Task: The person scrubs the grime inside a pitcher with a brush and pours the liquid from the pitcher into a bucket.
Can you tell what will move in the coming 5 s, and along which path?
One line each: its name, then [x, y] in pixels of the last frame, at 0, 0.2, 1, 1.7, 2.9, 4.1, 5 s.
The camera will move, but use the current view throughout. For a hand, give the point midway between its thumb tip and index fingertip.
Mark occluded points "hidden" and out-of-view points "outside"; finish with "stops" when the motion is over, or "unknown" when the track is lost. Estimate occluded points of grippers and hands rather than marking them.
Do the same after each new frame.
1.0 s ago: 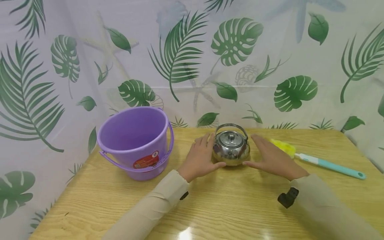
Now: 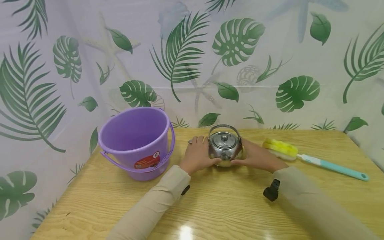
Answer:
stainless steel teapot pitcher: [225, 149] [222, 149] [219, 155] stops
round steel lid with knob: [224, 140] [222, 140] [219, 145] [219, 145] [218, 145] [224, 141] [258, 152]
left hand: [218, 146] [216, 146] [212, 151] [206, 141] stops
right hand: [233, 146] [231, 146] [231, 149] [227, 138] [220, 143] [226, 138] [257, 149]

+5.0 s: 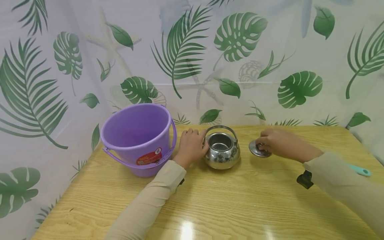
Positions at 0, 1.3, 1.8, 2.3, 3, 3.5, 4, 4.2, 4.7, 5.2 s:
round steel lid with knob: [260, 149] [262, 165] [263, 166] [258, 166] stops
right hand: [259, 145] [261, 162] [261, 160] [256, 148] [226, 151] [223, 154] [222, 155] [221, 154] [222, 149] [222, 148]

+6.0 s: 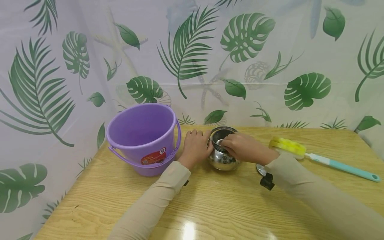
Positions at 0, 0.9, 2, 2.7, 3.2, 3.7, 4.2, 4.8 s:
steel strainer basket: [224, 139] [235, 133] [290, 155] [300, 166] [297, 168] stops
right hand: [227, 146] [237, 142] [288, 162] [298, 172] [296, 172] [293, 174] [291, 174] [290, 176]

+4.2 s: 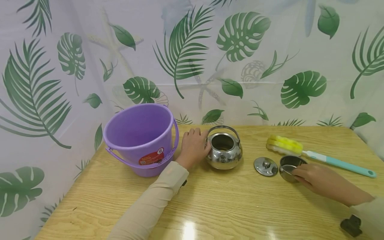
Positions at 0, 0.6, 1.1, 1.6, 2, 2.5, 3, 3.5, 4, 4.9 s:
yellow sponge brush with teal handle: [318, 157] [318, 157] [318, 157] [318, 157] [318, 157] [318, 157] [318, 157] [314, 155] [314, 155] [313, 145]
right hand: [288, 172] [287, 174] [292, 166] [304, 156] [310, 153] [315, 151] [315, 154] [310, 155] [310, 155] [312, 145]

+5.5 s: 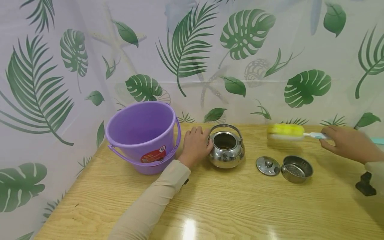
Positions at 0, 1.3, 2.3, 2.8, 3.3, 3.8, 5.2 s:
yellow sponge brush with teal handle: [320, 136] [269, 121] [258, 122] [249, 125] [240, 129] [235, 126] [231, 123]
right hand: [314, 135] [272, 123] [259, 123] [251, 126] [244, 130] [236, 129] [233, 124]

